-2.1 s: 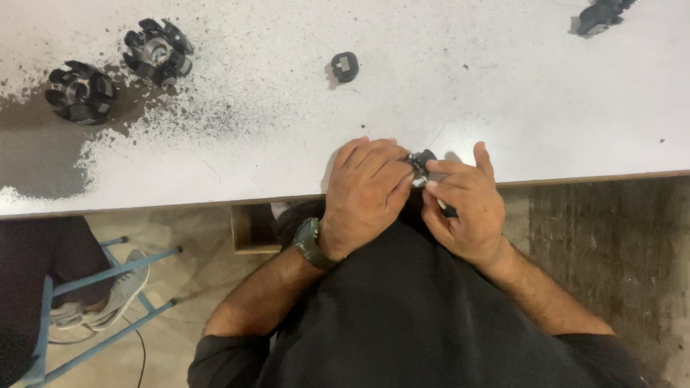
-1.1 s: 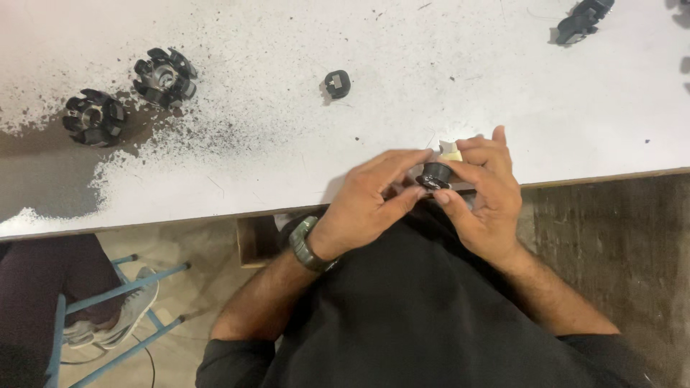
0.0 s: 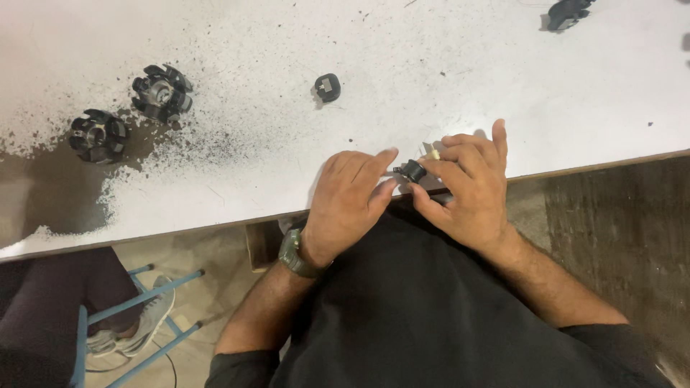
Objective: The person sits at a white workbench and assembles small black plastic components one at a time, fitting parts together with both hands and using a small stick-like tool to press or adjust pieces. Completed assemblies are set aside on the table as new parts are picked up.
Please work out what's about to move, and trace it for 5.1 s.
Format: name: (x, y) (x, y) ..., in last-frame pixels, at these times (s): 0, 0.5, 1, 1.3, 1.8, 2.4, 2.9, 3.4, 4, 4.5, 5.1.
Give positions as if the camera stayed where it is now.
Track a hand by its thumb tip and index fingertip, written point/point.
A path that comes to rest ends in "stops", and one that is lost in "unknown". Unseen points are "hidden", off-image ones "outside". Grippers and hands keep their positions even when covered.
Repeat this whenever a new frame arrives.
small knife with cream handle: (431, 153) (427, 155) (432, 149) (425, 195) (429, 195) (535, 104) (434, 135) (420, 149) (425, 185) (426, 197) (426, 199)
small black plastic bobbin: (412, 171) (411, 174) (407, 173) (409, 176) (409, 175) (484, 59) outside hidden hidden hidden hidden
small black plastic bobbin: (327, 87) (327, 87) (327, 87) (327, 87) (327, 87) (327, 87) (354, 106) (404, 171) stops
left hand: (392, 185)/(391, 156) (398, 184)/(400, 172) (387, 178)/(384, 171) (399, 188)/(391, 185) (400, 188)/(394, 184) (352, 212)/(352, 195) (362, 117)/(351, 95) (390, 183)/(394, 173) (394, 187)/(390, 178) (390, 185)/(392, 180) (391, 182)/(389, 179)
right hand: (415, 186)/(424, 164) (409, 189)/(419, 170) (417, 188)/(423, 162) (420, 196)/(423, 183) (427, 190)/(427, 184) (513, 109)/(527, 97) (432, 143)/(430, 133) (408, 190)/(413, 161) (423, 191)/(432, 180) (418, 193)/(418, 186) (417, 193)/(419, 191)

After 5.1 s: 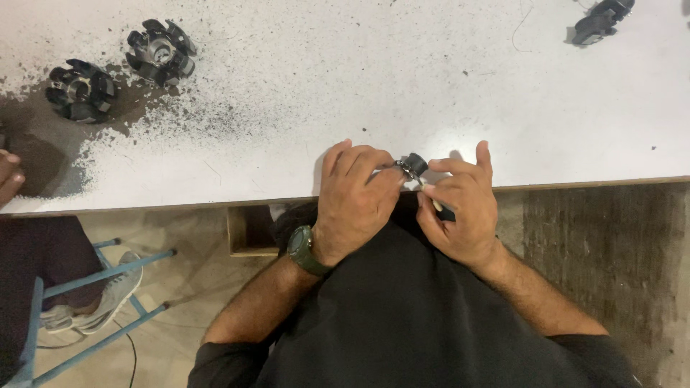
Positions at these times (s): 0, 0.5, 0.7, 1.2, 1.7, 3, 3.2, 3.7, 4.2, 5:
small knife with cream handle: (433, 200) (428, 198) (450, 168) (439, 148) (436, 147) (427, 196) (428, 198) (580, 60) (327, 253) (508, 97)
small black plastic bobbin: (413, 166) (413, 166) (411, 164) (418, 167) (415, 168) (414, 175) (415, 174) (524, 52) hidden hidden
black spoked stator with metal hub: (161, 52) (161, 52) (161, 52) (161, 52) (161, 52) (161, 52) (161, 52) (161, 52) (152, 42) (478, 123)
left hand: (400, 179)/(399, 176) (395, 182)/(398, 174) (388, 165)/(386, 150) (411, 164)/(407, 161) (404, 176)/(404, 166) (401, 185)/(393, 179) (403, 185)/(395, 179) (394, 174)/(387, 172) (197, 43)/outside (386, 159)/(392, 79)
right hand: (424, 193)/(429, 191) (421, 184)/(419, 184) (446, 177)/(436, 170) (415, 181)/(430, 161) (413, 186)/(425, 161) (420, 196)/(430, 187) (419, 195)/(426, 187) (560, 87)/(568, 72) (337, 260)/(334, 251) (507, 105)/(505, 108)

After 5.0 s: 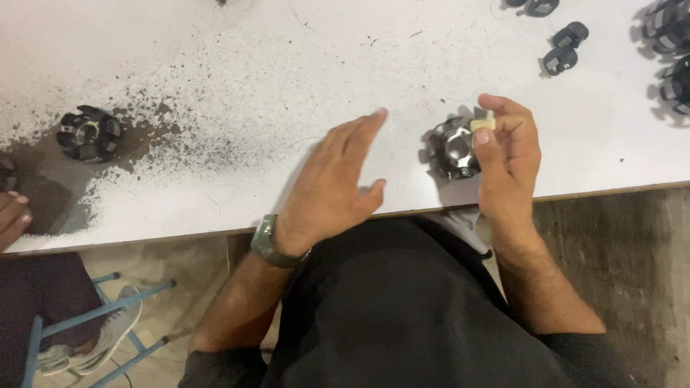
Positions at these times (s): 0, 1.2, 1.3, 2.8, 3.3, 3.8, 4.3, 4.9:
small knife with cream handle: (482, 123) (440, 198) (437, 200) (436, 199) (436, 199) (440, 196) (436, 199) (439, 182)
black spoked stator with metal hub: (457, 148) (411, 187) (411, 188) (407, 188) stops
left hand: (375, 183)/(376, 112) (412, 195)/(407, 175) (412, 195)/(407, 176) (406, 198)/(398, 183) (402, 192)/(402, 183) (408, 187)/(401, 183) (403, 185)/(401, 181) (403, 177)/(405, 161)
right hand: (481, 130)/(480, 133) (434, 202)/(446, 189) (432, 203)/(441, 189) (430, 199)/(434, 188) (425, 197)/(430, 187) (433, 196)/(440, 185) (425, 193)/(428, 184) (432, 183)/(438, 172)

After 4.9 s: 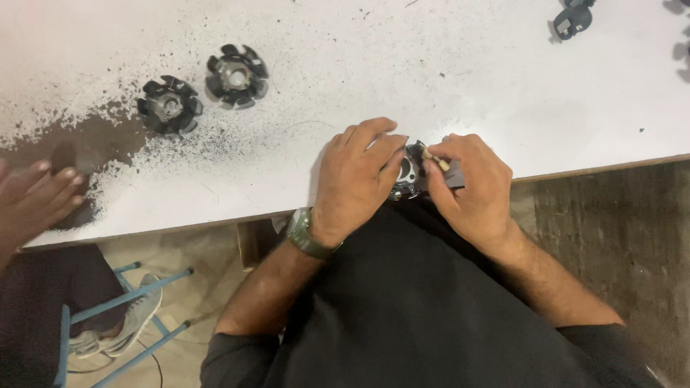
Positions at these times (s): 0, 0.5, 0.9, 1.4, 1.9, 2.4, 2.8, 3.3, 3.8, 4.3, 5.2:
small knife with cream handle: (438, 161) (439, 163) (439, 163) (434, 166) (425, 170) (425, 171) (422, 174) (464, 126) (501, 118) (425, 142) (410, 162)
black spoked stator with metal hub: (401, 169) (405, 171) (405, 171) (405, 173) (400, 173) (399, 173) (398, 172) (430, 132) outside stops
black spoked stator with metal hub: (236, 75) (236, 75) (236, 75) (236, 75) (236, 75) (236, 75) (236, 75) (236, 75) (317, 95) (380, 167) (376, 161)
left hand: (400, 157)/(401, 140) (399, 161)/(399, 140) (391, 168)/(392, 155) (391, 156)/(387, 149) (392, 162)/(390, 147) (392, 163)/(389, 148) (387, 173)/(389, 152) (374, 161)/(367, 147) (337, 138)/(308, 35) (397, 194)/(400, 143) (376, 163)/(373, 149)
right hand: (431, 162)/(436, 150) (428, 161)/(432, 151) (427, 163)/(432, 151) (422, 167)/(430, 157) (416, 171)/(419, 159) (416, 169)/(419, 160) (415, 172)/(416, 166) (454, 120)/(454, 114) (496, 121)/(508, 118) (431, 151)/(438, 139) (403, 165)/(406, 149)

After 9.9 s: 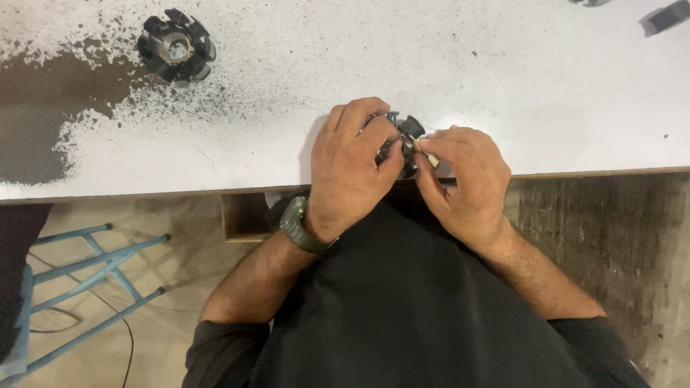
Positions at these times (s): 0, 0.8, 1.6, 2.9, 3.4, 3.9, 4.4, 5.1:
small knife with cream handle: (427, 154) (435, 153) (437, 142) (427, 154) (417, 145) (543, 85) (494, 111) (419, 137)
black spoked stator with metal hub: (396, 144) (400, 144) (399, 151) (405, 153) (406, 151) (538, 33) (564, 15) (564, 15)
black spoked stator with metal hub: (176, 47) (176, 47) (176, 47) (176, 47) (176, 47) (171, 40) (337, 100) (382, 134)
left hand: (396, 146)/(391, 137) (393, 148)/(398, 130) (390, 137)/(382, 111) (392, 141)/(391, 126) (388, 148)/(391, 131) (220, 38)/outside (361, 133)/(320, 33) (382, 135)/(377, 121)
right hand: (419, 152)/(425, 143) (427, 151)/(432, 142) (432, 140)/(440, 129) (417, 153)/(421, 142) (418, 151)/(422, 143) (537, 93)/(551, 87) (493, 111)/(504, 107) (411, 139)/(416, 127)

